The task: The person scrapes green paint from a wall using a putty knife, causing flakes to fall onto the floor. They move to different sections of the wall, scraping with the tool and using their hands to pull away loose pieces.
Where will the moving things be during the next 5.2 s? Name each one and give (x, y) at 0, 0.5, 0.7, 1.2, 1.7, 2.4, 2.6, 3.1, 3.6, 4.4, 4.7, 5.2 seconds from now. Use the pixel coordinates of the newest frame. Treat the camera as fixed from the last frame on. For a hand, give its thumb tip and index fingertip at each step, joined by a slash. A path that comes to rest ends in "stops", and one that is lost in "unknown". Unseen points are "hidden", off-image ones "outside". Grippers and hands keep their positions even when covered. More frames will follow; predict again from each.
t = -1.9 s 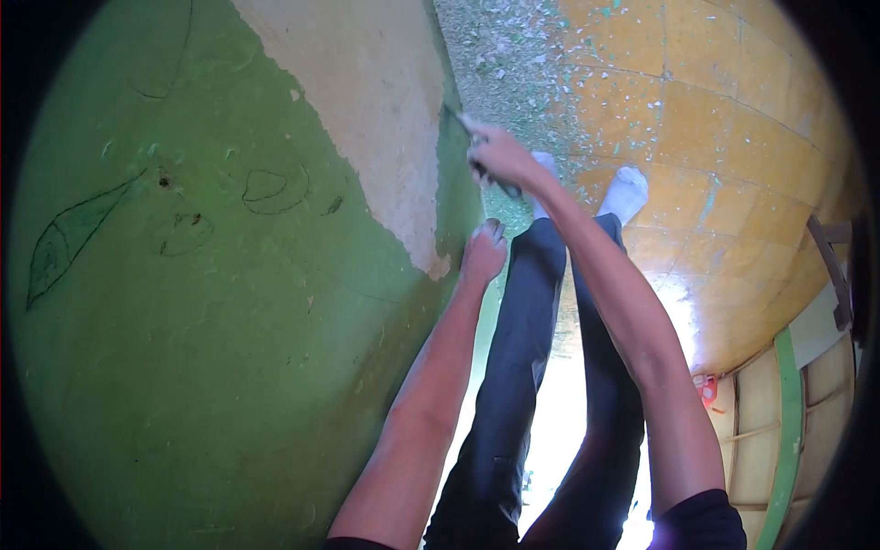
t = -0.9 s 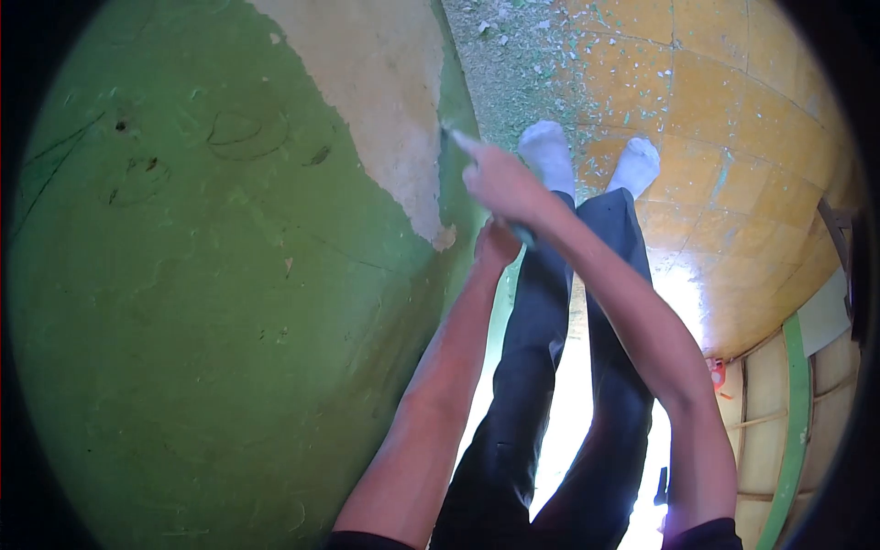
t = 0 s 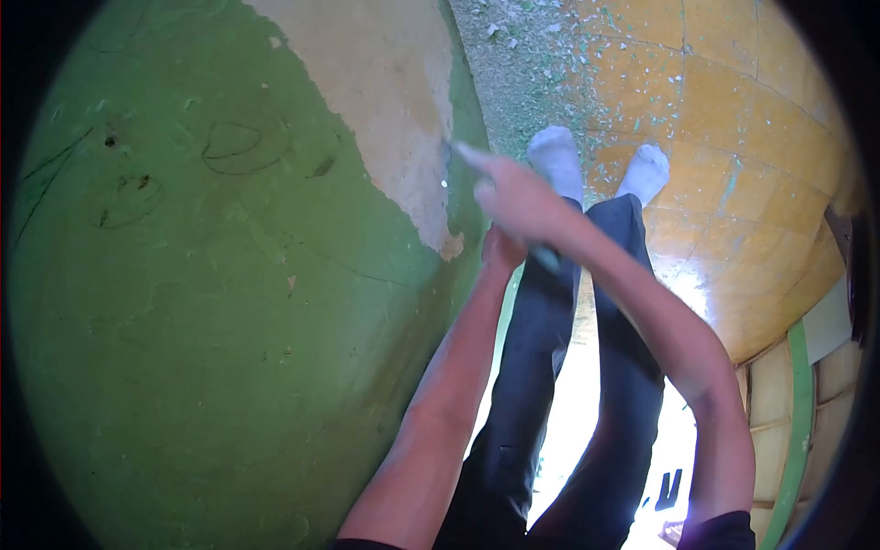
putty knife with dark green handle: (502, 206) (497, 163) (504, 138) (499, 172) (498, 162) (498, 121) (500, 152) (488, 93) (497, 149) (721, 314) (781, 386) hidden
slim metal scraper blade: hidden (521, 224) (520, 222) (519, 223) (520, 220) (519, 204) (520, 209) (517, 205) (521, 211) (522, 296) (539, 461) (587, 522)
left hand: (525, 230)/(516, 215) (523, 230)/(518, 220) (522, 225)/(519, 214) (522, 229)/(514, 220) (521, 226)/(520, 216) (520, 213)/(515, 201) (518, 209)/(514, 199) (519, 208)/(517, 196) (521, 211)/(516, 200) (527, 296)/(520, 294) (553, 467)/(536, 449) (596, 535)/(589, 507)
right hand: (490, 193)/(463, 149) (488, 165)/(466, 134) (492, 133)/(463, 103) (486, 154)/(464, 116) (484, 153)/(472, 126) (482, 108)/(464, 84) (483, 122)/(459, 92) (474, 79)/(461, 60) (474, 112)/(456, 76) (718, 329)/(722, 289) (653, 484)/(662, 463) unknown

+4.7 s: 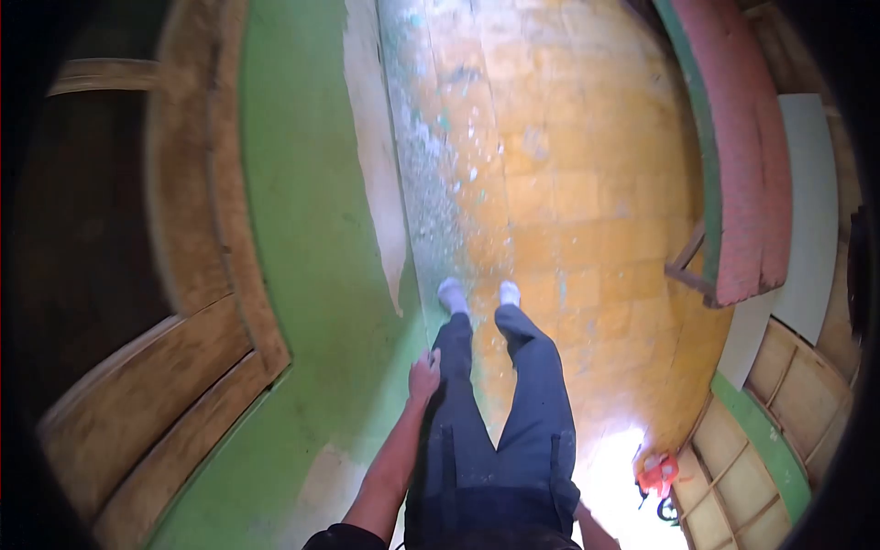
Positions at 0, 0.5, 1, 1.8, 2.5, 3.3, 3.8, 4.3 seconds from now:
putty knife with dark green handle: (611, 352) (723, 373) (730, 172) outside (512, 48) (410, 264) (409, 296) (412, 297)
slim metal scraper blade: (433, 359) (478, 419) (565, 420) (628, 329) (691, 269) (610, 292) (556, 269) (488, 285)
left hand: (437, 351)/(432, 359) (482, 413)/(478, 416) (561, 410)/(567, 414) (614, 327)/(622, 323) (683, 278)/(685, 264) (604, 300)/(604, 288) (547, 274)/(548, 263) (480, 290)/(483, 282)
right hand: (563, 472)/(564, 457) (720, 346)/(717, 349) (728, 183)/(726, 178) outside/(567, 1) (526, 46)/(520, 54) (414, 268)/(413, 267) (417, 294)/(404, 295) (422, 295)/(408, 295)

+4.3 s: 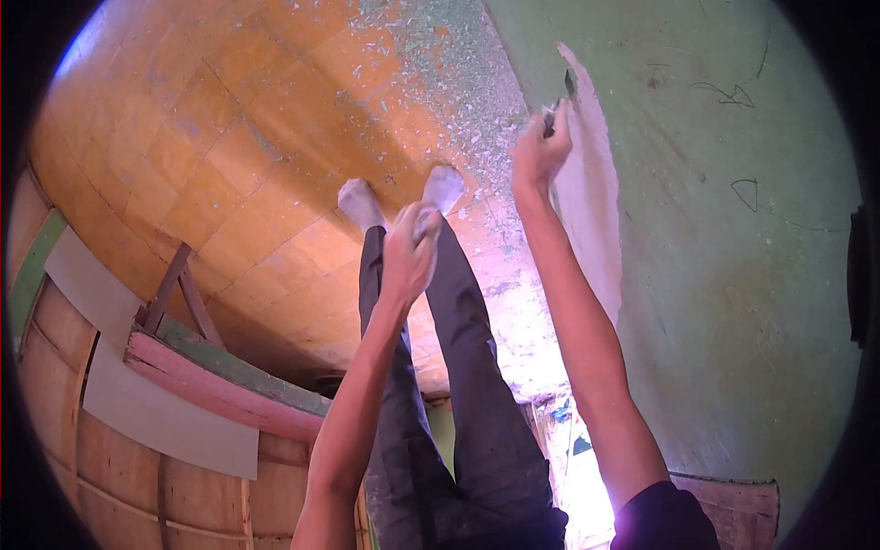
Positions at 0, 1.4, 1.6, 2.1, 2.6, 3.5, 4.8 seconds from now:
putty knife with dark green handle: (555, 110) (590, 182) (608, 202) (586, 188) (582, 146) (593, 159) (570, 154)
slim metal scraper blade: (422, 224) (566, 298) (555, 295) (577, 264) (578, 240) (536, 244) (547, 264)
left hand: (436, 215)/(431, 212) (595, 188)/(588, 145) (610, 213)/(604, 168) (589, 190)/(586, 147) (598, 137)/(583, 99) (602, 156)/(591, 117) (587, 101)/(578, 95)
right hand: (539, 126)/(562, 109) (570, 299)/(567, 294) (570, 306)/(567, 299) (574, 271)/(573, 272) (572, 241)/(573, 251) (543, 268)/(549, 258) (546, 266)/(550, 267)

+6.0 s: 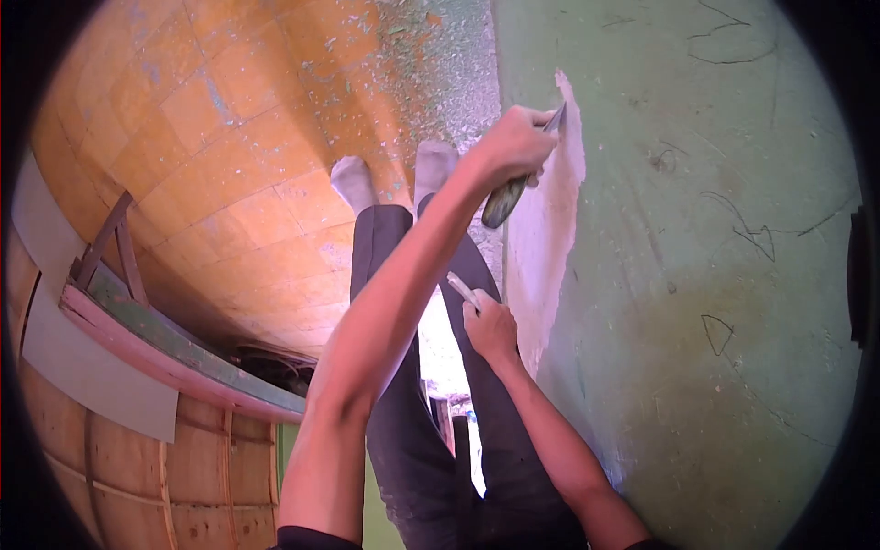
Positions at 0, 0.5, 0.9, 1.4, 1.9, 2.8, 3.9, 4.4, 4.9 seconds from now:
putty knife with dark green handle: (521, 173) (529, 176) (521, 177) (533, 188) (529, 183) (513, 185) (545, 193) (526, 199) (527, 186)
slim metal scraper blade: hidden (467, 290) (468, 288) (471, 290) (467, 289) (467, 284) (496, 287) (478, 292) (417, 275)
left hand: (564, 142)/(563, 131) (565, 132)/(566, 135) (555, 127)/(555, 132) (561, 206)/(553, 144) (552, 198)/(557, 142) (529, 188)/(548, 147) (551, 161)/(561, 134) (547, 151)/(562, 137) (540, 152)/(558, 134)

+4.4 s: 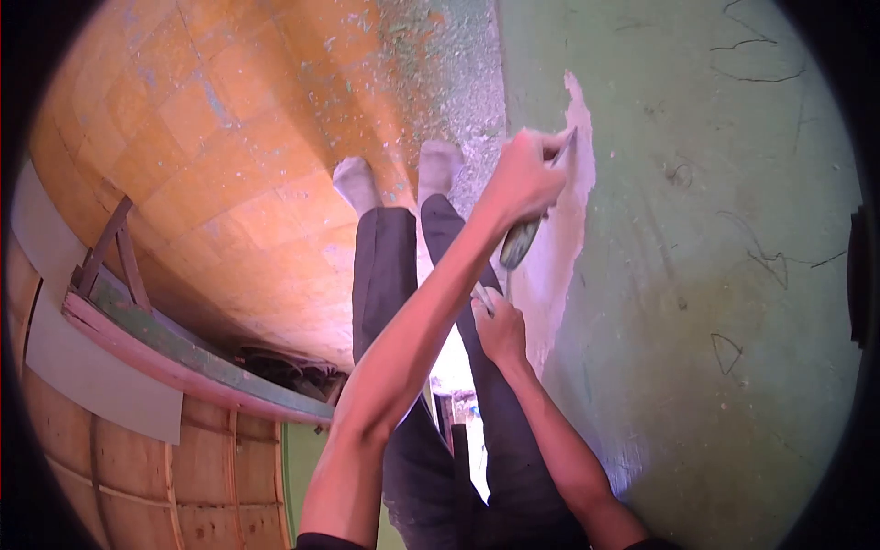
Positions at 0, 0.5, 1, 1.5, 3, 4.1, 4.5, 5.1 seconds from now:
putty knife with dark green handle: (535, 206) (535, 192) (540, 192) (539, 206) (532, 157) (527, 176) (541, 185) (528, 169)
slim metal scraper blade: (484, 297) (423, 280) (518, 262) hidden (513, 265) stops
left hand: (556, 157)/(572, 143) (549, 157)/(567, 138) (552, 155)/(562, 133) (547, 159)/(564, 135) (555, 117)/(561, 118) (563, 168)/(565, 118) (554, 174)/(555, 116) (544, 151)/(559, 112)
right hand: (477, 301)/(477, 301) (434, 302)/(441, 295) (514, 266)/(518, 261) (513, 265)/(519, 267) (511, 271)/(517, 276) stops

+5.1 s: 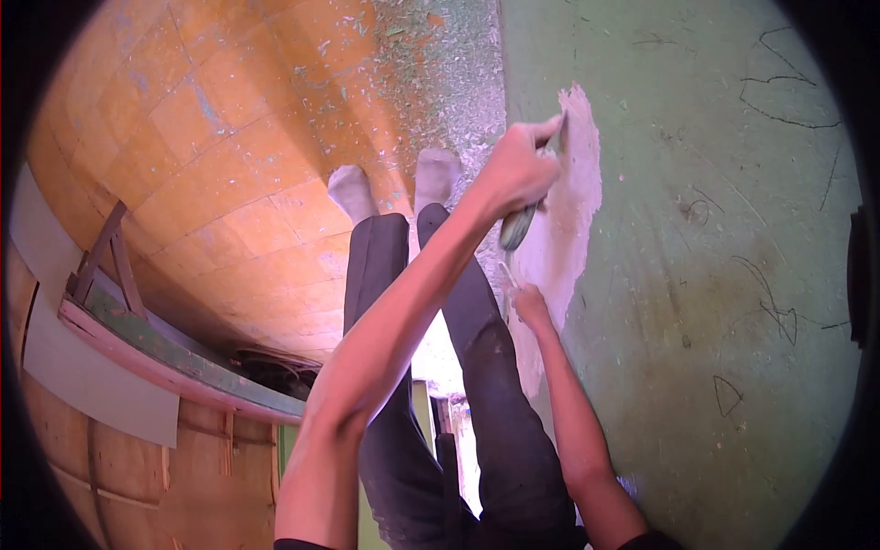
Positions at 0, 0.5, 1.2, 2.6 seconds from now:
putty knife with dark green handle: (531, 188) (535, 213) (524, 220) (528, 219)
left hand: (548, 171)/(564, 127) (549, 179)/(561, 140) (543, 208)/(564, 162) (540, 193)/(556, 156)

